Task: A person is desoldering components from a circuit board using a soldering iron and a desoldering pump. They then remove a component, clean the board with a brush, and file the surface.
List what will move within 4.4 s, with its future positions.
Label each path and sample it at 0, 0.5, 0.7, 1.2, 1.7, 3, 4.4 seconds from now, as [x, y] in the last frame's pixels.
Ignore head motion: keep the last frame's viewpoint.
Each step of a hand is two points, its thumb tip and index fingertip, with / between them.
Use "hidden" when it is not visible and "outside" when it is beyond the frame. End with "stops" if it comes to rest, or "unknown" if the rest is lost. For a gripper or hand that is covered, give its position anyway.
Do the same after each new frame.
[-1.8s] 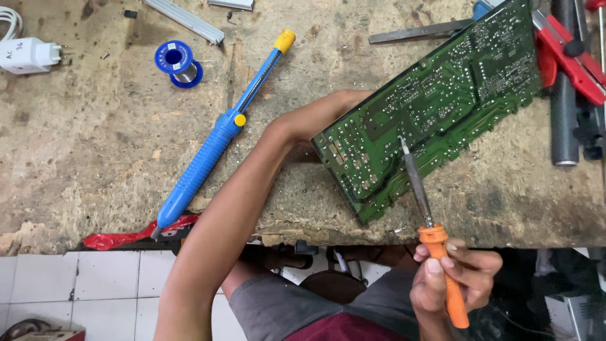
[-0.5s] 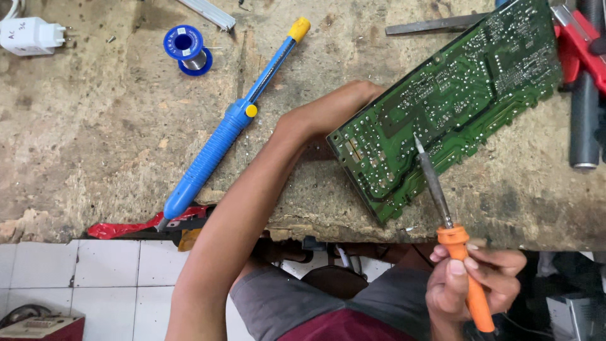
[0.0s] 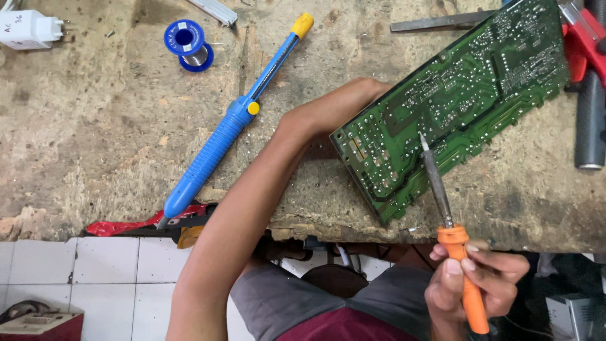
green and tan circuit board: [455, 100] [460, 101] [462, 101] [462, 100] [452, 103] [448, 100] [476, 90]
orange-handled soldering iron: [452, 236] [454, 235] [457, 235] [452, 236] [451, 233] [481, 218] [492, 221]
left hand: [398, 101]/[409, 121] [397, 104]/[412, 117] [403, 107]/[428, 97] [398, 116]/[413, 123] [385, 119]/[395, 105] [313, 127]/[309, 131] [395, 106]/[400, 103]
right hand: [457, 263]/[466, 270] [457, 259]/[464, 269] [463, 259]/[468, 268] [456, 262]/[463, 273] [455, 261]/[462, 268] [483, 245]/[492, 257] [507, 248]/[518, 261]

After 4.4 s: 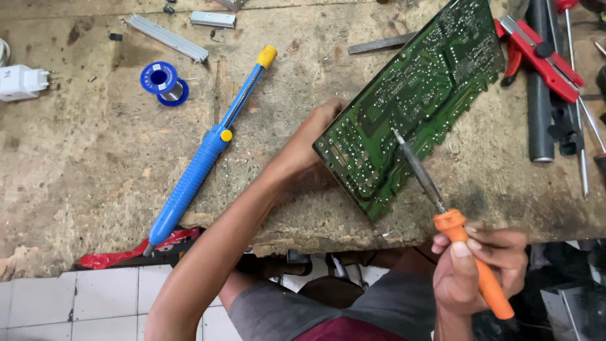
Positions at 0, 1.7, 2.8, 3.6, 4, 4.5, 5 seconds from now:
green and tan circuit board: [417, 106] [416, 132] [416, 132] [412, 134] [413, 136] [395, 94] [382, 53]
orange-handled soldering iron: [450, 223] outside hidden hidden hidden hidden hidden
small white-topped transformer component: hidden [317, 91] [309, 86] [205, 36] stops
left hand: [353, 125]/[358, 121] [336, 97]/[323, 72] [316, 98]/[293, 79] [327, 193]/[300, 196] [360, 228]/[335, 220] [331, 169]/[268, 145] [272, 55]/[232, 41]
right hand: [464, 246]/[476, 258] outside outside [456, 52]/[468, 29] [472, 43]/[477, 29] [508, 6]/outside outside

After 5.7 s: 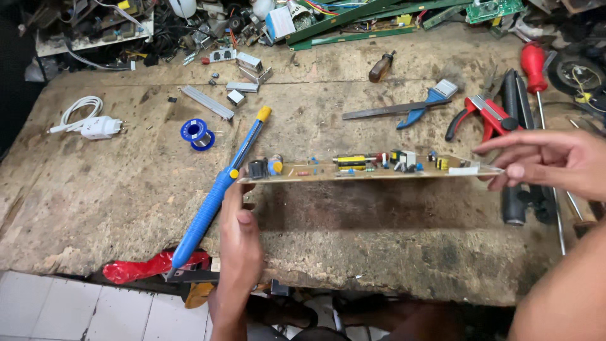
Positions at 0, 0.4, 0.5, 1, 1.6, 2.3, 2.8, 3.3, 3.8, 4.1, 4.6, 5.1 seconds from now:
green and tan circuit board: [369, 170] [371, 188] [371, 188] [366, 190] stops
blue-handled brush: [429, 102] [429, 102] [429, 102] [429, 102] [421, 104] [477, 94] [299, 151] [315, 161] [315, 160] [313, 182] [323, 185] [324, 180]
left hand: [241, 221]/[245, 170] [248, 242]/[252, 199] [255, 240]/[253, 202] [277, 225]/[258, 199] [293, 115]/[278, 96] [294, 110]/[278, 93] [308, 118]/[291, 100] [280, 107]/[272, 95] [288, 112]/[275, 98] stops
right hand: [507, 176]/[476, 154] [467, 178]/[470, 175] [458, 175]/[470, 177] [474, 123]/[485, 107] [418, 130]/[407, 119] [522, 124]/[510, 97] [328, 154]/[337, 147] [347, 158]/[348, 155] [346, 161]/[347, 161] [346, 177]/[345, 178] [353, 179]/[354, 183] [357, 173]/[358, 175]

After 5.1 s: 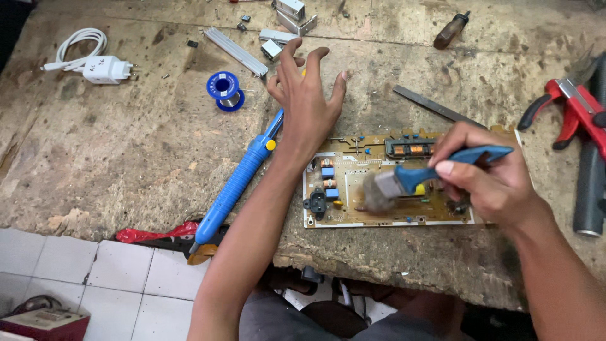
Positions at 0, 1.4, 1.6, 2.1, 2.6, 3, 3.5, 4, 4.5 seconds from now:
blue-handled brush: [421, 176] [414, 158] [423, 134] [400, 148] [389, 147] [410, 135] [407, 132] [509, 96] [500, 95]
flat metal file: [443, 111] [443, 111] [443, 111] [443, 111] [443, 111] [443, 111] [443, 111] [443, 111] [457, 129]
left hand: [343, 77]/[328, 55] [343, 75]/[325, 55] [344, 76]/[326, 56] [344, 75]/[326, 53] [342, 73]/[324, 51] [344, 74]/[326, 53] [346, 73]/[329, 53] [348, 76]/[331, 56] [345, 135]/[331, 108]
right hand: [441, 165]/[437, 166] [429, 149]/[431, 149] [434, 137]/[436, 137] [412, 151]/[411, 151] [397, 160]/[393, 154] [423, 142]/[422, 136] [429, 134]/[428, 135] [488, 133]/[489, 121] [476, 126]/[484, 126]

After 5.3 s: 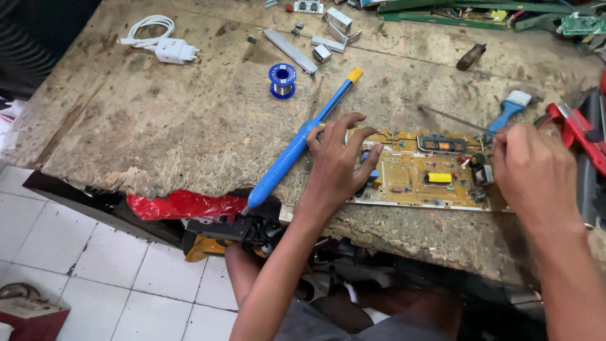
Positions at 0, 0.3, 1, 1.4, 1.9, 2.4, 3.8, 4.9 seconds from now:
flat metal file: [461, 121] [434, 181] [402, 215] [397, 190] [407, 202] [415, 211] [411, 211] [405, 216]
right hand: [503, 141]/[512, 147] [469, 225]/[478, 234] [411, 265]/[414, 234] [399, 240]/[403, 209] [406, 253]/[407, 226] [405, 247]/[409, 219] [408, 258]/[416, 228] [411, 270]/[414, 253]

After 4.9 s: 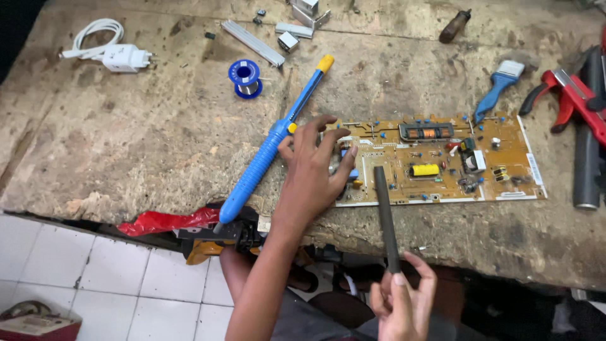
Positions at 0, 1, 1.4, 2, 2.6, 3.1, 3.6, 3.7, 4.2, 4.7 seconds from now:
flat metal file: [387, 221] [387, 230] [384, 211] [376, 216] [381, 207] [382, 205] [388, 210] [384, 200] [383, 209] [385, 214]
right hand: [400, 275]/[405, 254] [390, 299]/[385, 267] [382, 270]/[366, 265] [388, 274]/[370, 269] [389, 267]/[371, 259] [383, 264]/[367, 254] [395, 270]/[376, 257] [389, 259]/[370, 245] [392, 269]/[372, 254] [390, 276]/[373, 263]

